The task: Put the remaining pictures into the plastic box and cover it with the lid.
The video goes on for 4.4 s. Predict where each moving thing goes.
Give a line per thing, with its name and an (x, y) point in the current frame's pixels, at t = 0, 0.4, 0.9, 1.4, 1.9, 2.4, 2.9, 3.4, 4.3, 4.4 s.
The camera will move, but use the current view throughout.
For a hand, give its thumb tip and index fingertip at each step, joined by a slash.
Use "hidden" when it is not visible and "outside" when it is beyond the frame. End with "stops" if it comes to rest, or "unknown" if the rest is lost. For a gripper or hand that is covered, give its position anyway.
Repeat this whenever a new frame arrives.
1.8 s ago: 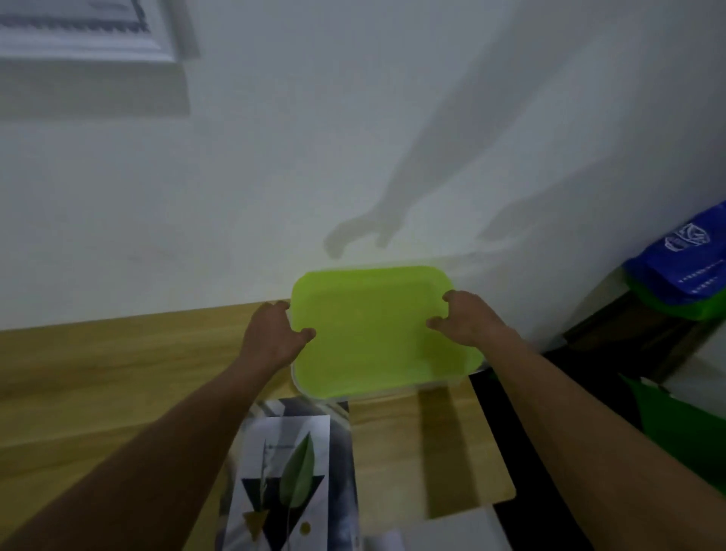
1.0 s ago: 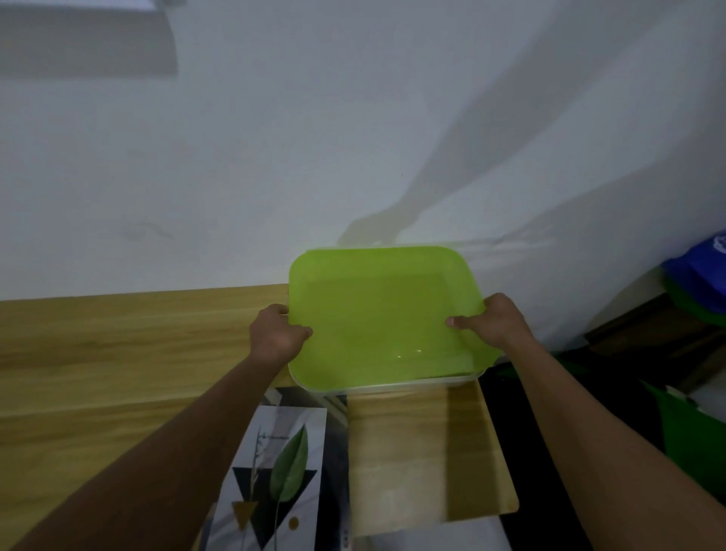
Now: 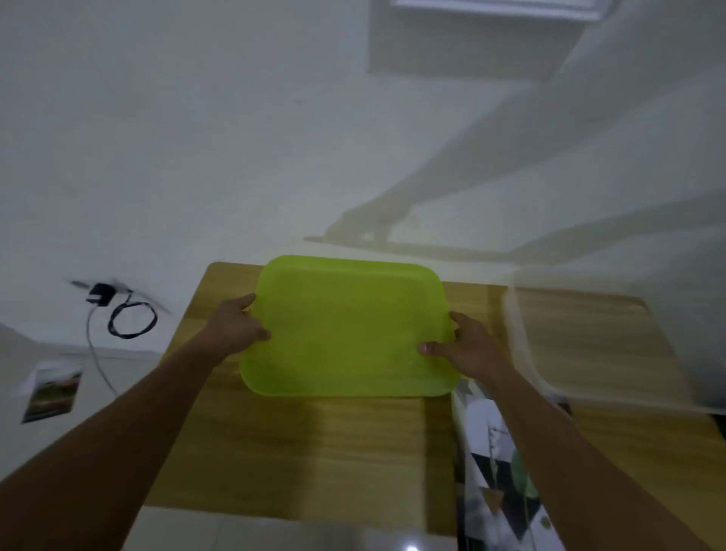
green plastic lid: (349, 328) (300, 330) (297, 328) (292, 325) stops
stack of pictures with leaf print on top: (507, 483) (507, 483) (507, 483) (507, 483) (517, 492) (518, 494) (515, 495) (511, 502) (491, 499) (490, 500)
left hand: (267, 335)/(257, 298) (229, 336)/(218, 306) (224, 328)/(212, 308) (377, 382)/(365, 356) (483, 494)/(476, 480) (489, 483)/(464, 457) (478, 483)/(459, 430) (468, 480)/(447, 420) (463, 486)/(428, 411) (466, 486)/(424, 409)
right hand: (418, 349)/(441, 316) (349, 350)/(375, 337) (344, 344)/(374, 330) (450, 387)/(462, 357) (546, 505)/(564, 465) (548, 512)/(562, 472) (554, 502)/(573, 463) (541, 486)/(581, 448) (519, 482)/(553, 438) (518, 484)/(555, 439)

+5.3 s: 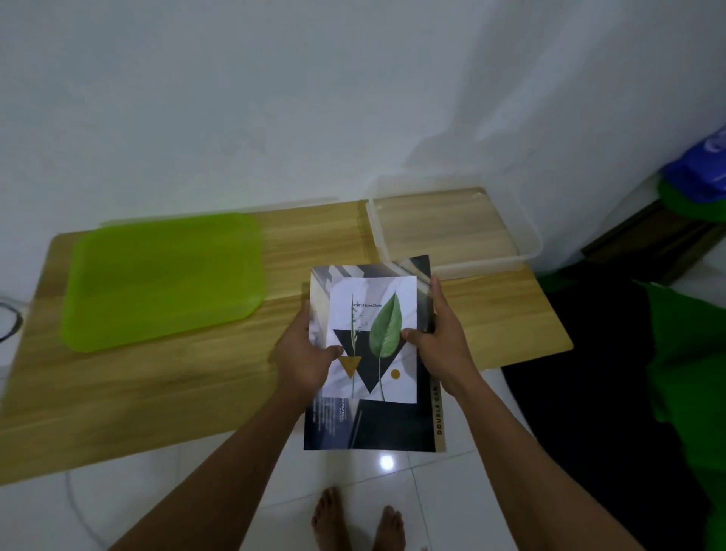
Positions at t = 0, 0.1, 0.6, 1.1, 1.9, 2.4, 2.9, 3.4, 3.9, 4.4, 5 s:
green plastic lid: (166, 279) (166, 279) (166, 279) (166, 279) (166, 279) (166, 279) (166, 279) (175, 280) (171, 280) (289, 242) (444, 226)
stack of pictures with leaf print on top: (372, 354) (379, 347) (469, 273) (491, 195) (442, 241) (442, 238) stops
left hand: (346, 348)/(310, 301) (351, 340)/(318, 291) (419, 275)/(389, 240) (441, 261)/(384, 212) (419, 270)/(374, 210) (422, 260)/(377, 208) (261, 250)/(223, 234) (97, 299)/(59, 277) (78, 304)/(57, 277) (202, 263)/(179, 223) (396, 243)/(367, 213)
right hand: (404, 331)/(436, 275) (413, 325)/(446, 267) (502, 240)/(515, 172) (495, 161)/(466, 114) (437, 199)/(412, 181) (444, 225)/(431, 208) (323, 221)/(320, 199) (231, 271)/(250, 250) (233, 275)/(258, 243) (368, 240)/(376, 202) (508, 217)/(516, 196)

